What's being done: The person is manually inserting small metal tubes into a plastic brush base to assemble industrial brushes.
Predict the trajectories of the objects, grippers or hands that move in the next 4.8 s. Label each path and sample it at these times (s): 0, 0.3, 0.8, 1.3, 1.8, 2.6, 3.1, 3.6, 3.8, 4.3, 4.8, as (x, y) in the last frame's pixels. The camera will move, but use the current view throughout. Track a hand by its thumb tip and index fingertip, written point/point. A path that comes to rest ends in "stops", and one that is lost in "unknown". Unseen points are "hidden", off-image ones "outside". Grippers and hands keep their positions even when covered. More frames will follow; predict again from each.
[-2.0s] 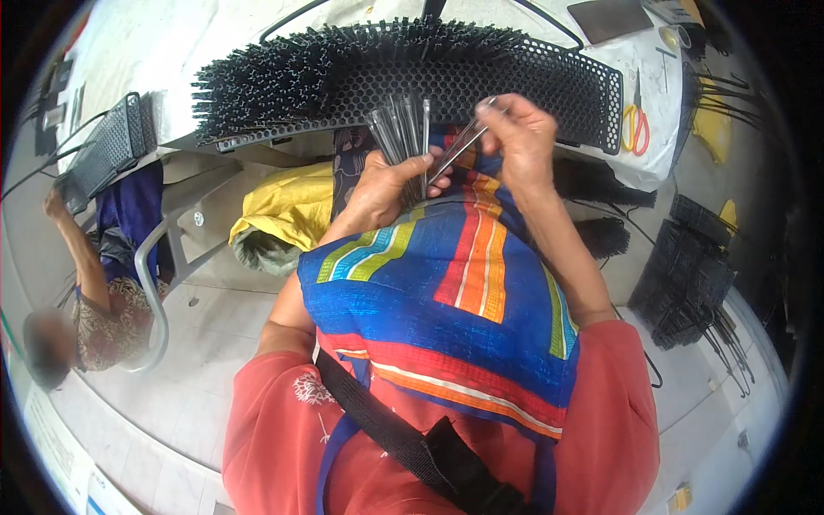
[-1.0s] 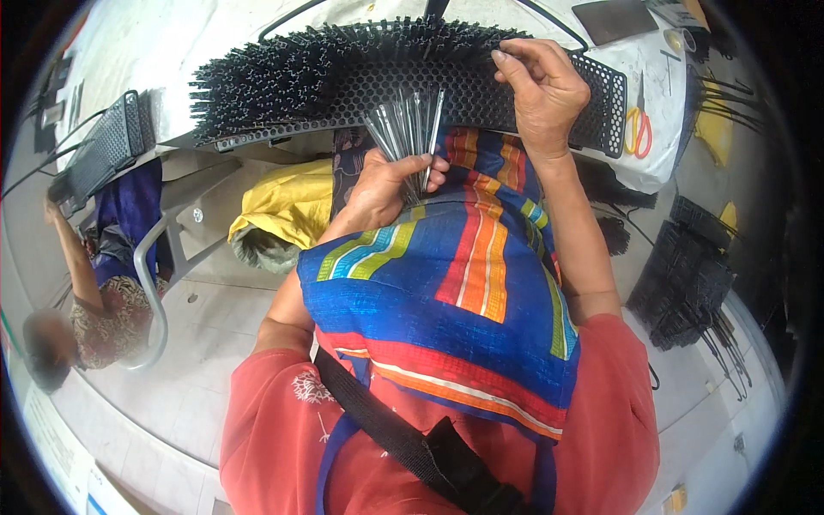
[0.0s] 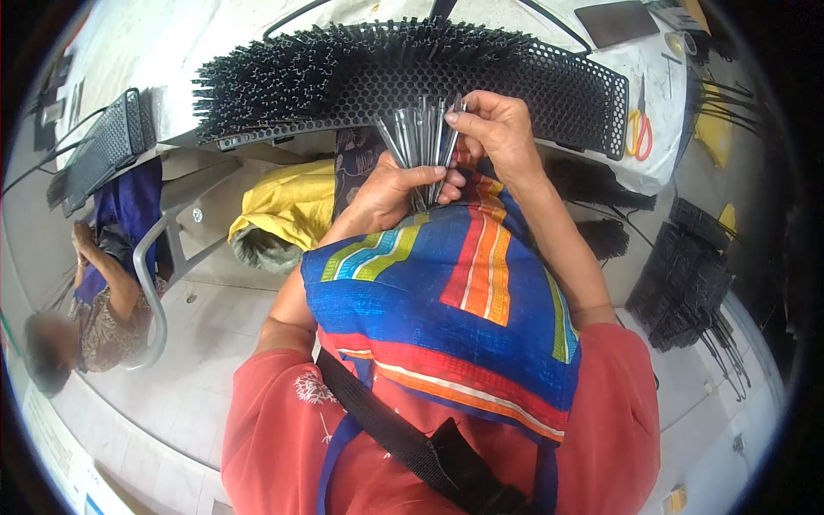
bundle of thin metal tubes: (421, 149) (401, 142) (413, 142) (413, 141) (410, 143) (411, 153) (390, 142) (397, 147) (393, 150) stops
few thin metal tubes: (452, 134) (517, 80) (528, 59) (508, 53) hidden hidden hidden hidden hidden hidden hidden
few thin metal tubes: hidden hidden hidden hidden hidden hidden hidden (463, 152) (452, 152) (440, 71) (406, 57)
left hand: (442, 169)/(449, 157) (425, 156)/(433, 148) (430, 158)/(438, 149) (434, 158)/(441, 150) (433, 161)/(440, 152) (433, 166)/(446, 161) (406, 131)/(426, 140) (426, 163)/(429, 158) (427, 173)/(430, 165) (409, 165)/(413, 152) (413, 163)/(417, 152)
right hand: (451, 117)/(450, 117) (541, 69)/(537, 65) (542, 59)/(544, 54) (521, 58)/(524, 50) (511, 60)/(514, 49) (425, 129)/(430, 133) (442, 181)/(427, 162) (468, 119)/(467, 114) (455, 121)/(454, 120) (461, 69)/(461, 56) (413, 60)/(413, 49)

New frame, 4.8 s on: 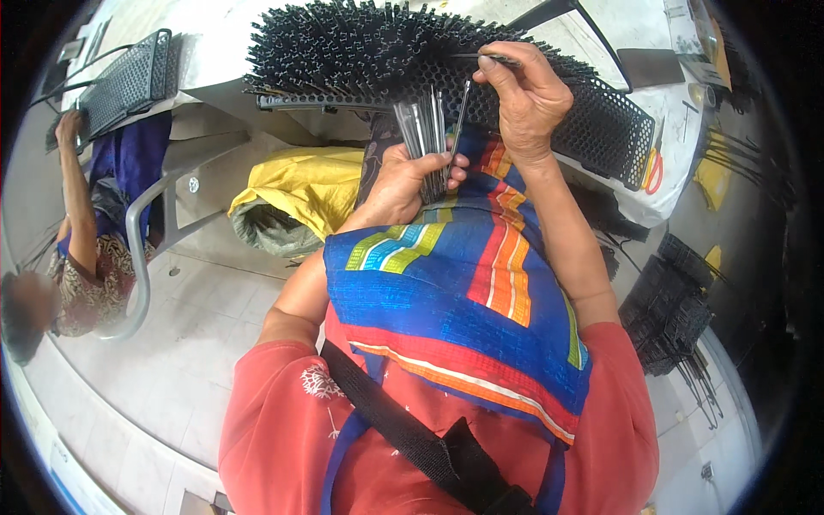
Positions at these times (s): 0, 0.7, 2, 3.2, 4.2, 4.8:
few thin metal tubes: (476, 55) (460, 40) hidden hidden hidden hidden
few thin metal tubes: hidden hidden (508, 80) (476, 46) hidden hidden
right hand: (482, 60)/(485, 50) (463, 41)/(466, 30) (523, 67)/(526, 62) (480, 47)/(486, 38) (489, 62)/(489, 44) (485, 112)/(485, 107)

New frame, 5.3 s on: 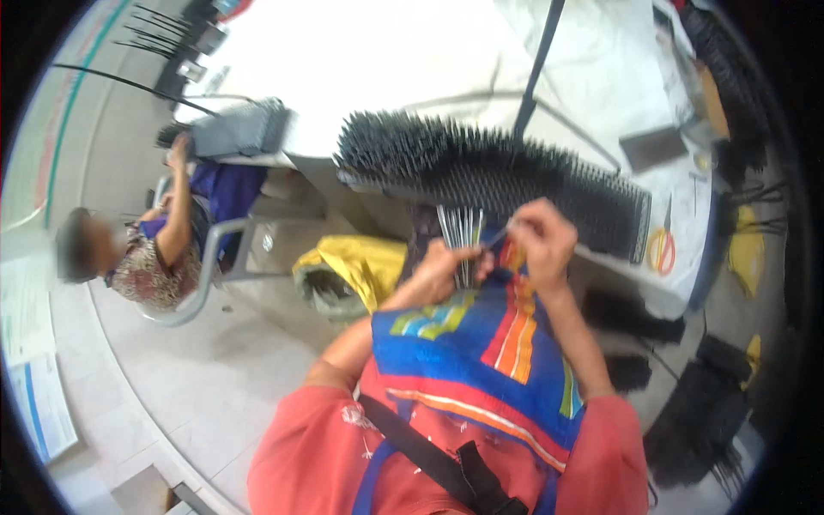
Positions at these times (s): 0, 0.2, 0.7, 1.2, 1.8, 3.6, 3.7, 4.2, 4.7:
bundle of thin metal tubes: (461, 241) (456, 243) (462, 234) (474, 244) (482, 248) (490, 253) (489, 251) (481, 237) (476, 245)
few thin metal tubes: (496, 239) hidden hidden hidden (500, 251) (510, 264) (510, 263) (517, 252) (539, 205)
left hand: (482, 250)/(487, 252) (470, 249)/(475, 248) (480, 237)/(489, 240) (486, 257)/(494, 247) (493, 268)/(501, 261) (500, 270)/(506, 266) (500, 271)/(506, 267) (494, 257)/(500, 251) (490, 253)/(498, 248)
right hand: (516, 226)/(519, 224) (477, 278)/(480, 272) (479, 282)/(476, 279) (499, 234)/(514, 203) (503, 235)/(500, 234) (512, 242)/(512, 243) (513, 239)/(512, 240) (529, 230)/(531, 226) (567, 203)/(569, 197)

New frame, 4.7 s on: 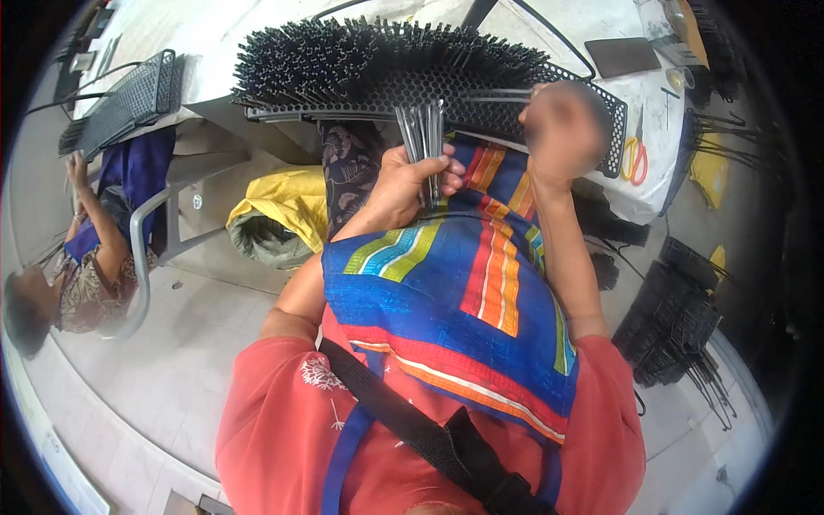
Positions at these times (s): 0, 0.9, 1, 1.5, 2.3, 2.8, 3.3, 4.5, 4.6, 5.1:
bundle of thin metal tubes: (424, 148) (433, 139) (433, 137) (431, 139) (441, 147) (426, 146) (424, 129) (435, 141) (438, 145) (427, 138)
few thin metal tubes: (500, 95) (478, 65) (478, 61) (458, 49) hidden hidden hidden hidden hidden hidden
few thin metal tubes: hidden hidden hidden hidden hidden hidden hidden (461, 134) (462, 139) (487, 123)
left hand: (442, 156)/(449, 150) (447, 148)/(453, 141) (448, 147)/(453, 141) (449, 148)/(452, 142) (459, 156)/(470, 149) (444, 140)/(457, 147) (439, 124)/(447, 127) (452, 160)/(458, 154) (454, 164)/(460, 159) (442, 146)/(449, 145)
right hand: (535, 93)/(538, 87) (486, 67)/(492, 61) (487, 64)/(492, 58) (466, 52)/(470, 42) (458, 120)/(464, 126) (471, 112)/(472, 113) (451, 167)/(440, 154) (459, 139)/(466, 145) (462, 139)/(467, 145) (501, 107)/(502, 104)

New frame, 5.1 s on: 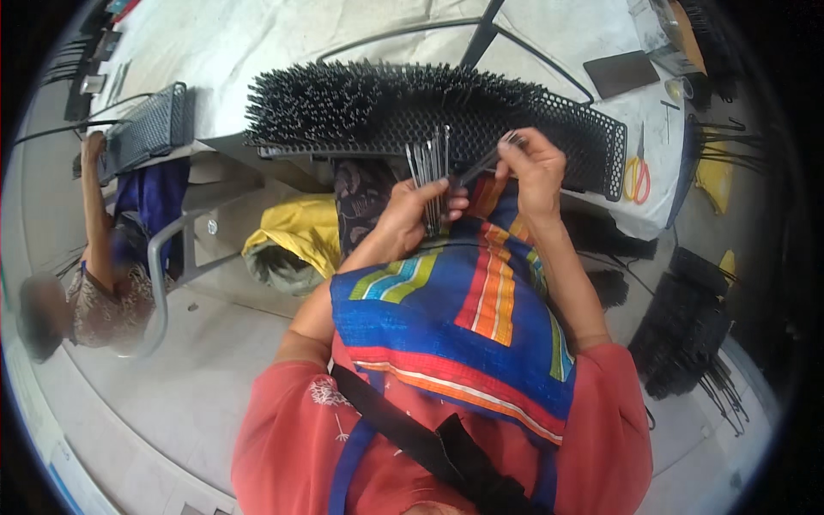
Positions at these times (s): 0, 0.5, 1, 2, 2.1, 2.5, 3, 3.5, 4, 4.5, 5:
bundle of thin metal tubes: (430, 176) (437, 174) (437, 176) (438, 176) (440, 177) (440, 176) (438, 178) (447, 166) (440, 177) (441, 181) (433, 182)
few thin metal tubes: (485, 161) (486, 106) (487, 108) (482, 109) (482, 110) (489, 110) (502, 133) (499, 165) (471, 182) (478, 179) (475, 171)
left hand: (445, 184)/(452, 182) (451, 182)/(460, 177) (450, 182)/(458, 176) (454, 186)/(460, 181) (455, 187)/(461, 182) (456, 187)/(461, 183) (452, 184)/(460, 181) (461, 184)/(464, 188) (455, 202)/(455, 198) (460, 200)/(462, 199) (454, 196)/(457, 195)
right hand: (499, 144)/(499, 141) (498, 106)/(503, 100) (499, 108)/(504, 101) (471, 134)/(474, 124) (490, 112)/(495, 106) (506, 108)/(512, 103) (520, 110)/(523, 105) (507, 137)/(510, 135) (477, 153)/(480, 148) (484, 155)/(484, 155) (495, 145)/(493, 144)

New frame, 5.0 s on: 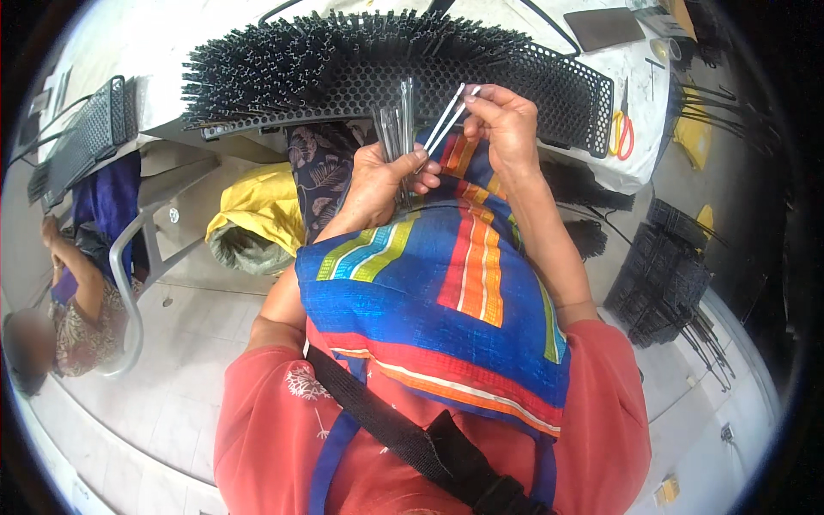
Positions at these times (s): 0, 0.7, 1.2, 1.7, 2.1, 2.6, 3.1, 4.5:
bundle of thin metal tubes: (398, 139) (401, 132) (413, 138) (408, 142) (404, 145) (413, 145) (415, 141) (421, 138)
few thin metal tubes: (444, 125) (465, 53) (444, 48) hidden hidden hidden hidden hidden
few thin metal tubes: hidden hidden hidden hidden (468, 91) (470, 53) hidden hidden
left hand: (421, 152)/(425, 152) (413, 134)/(424, 133) (427, 137)/(438, 135) (425, 149)/(437, 140) (419, 141)/(431, 136) (428, 148)/(435, 142) (431, 145)/(442, 137) (432, 145)/(445, 142)
right hand: (466, 95)/(463, 94) (490, 48)/(492, 37) (457, 44)/(460, 34) (449, 83)/(458, 77) (482, 75)/(484, 68) (481, 52)/(488, 44) (463, 81)/(465, 74) (495, 56)/(502, 50)

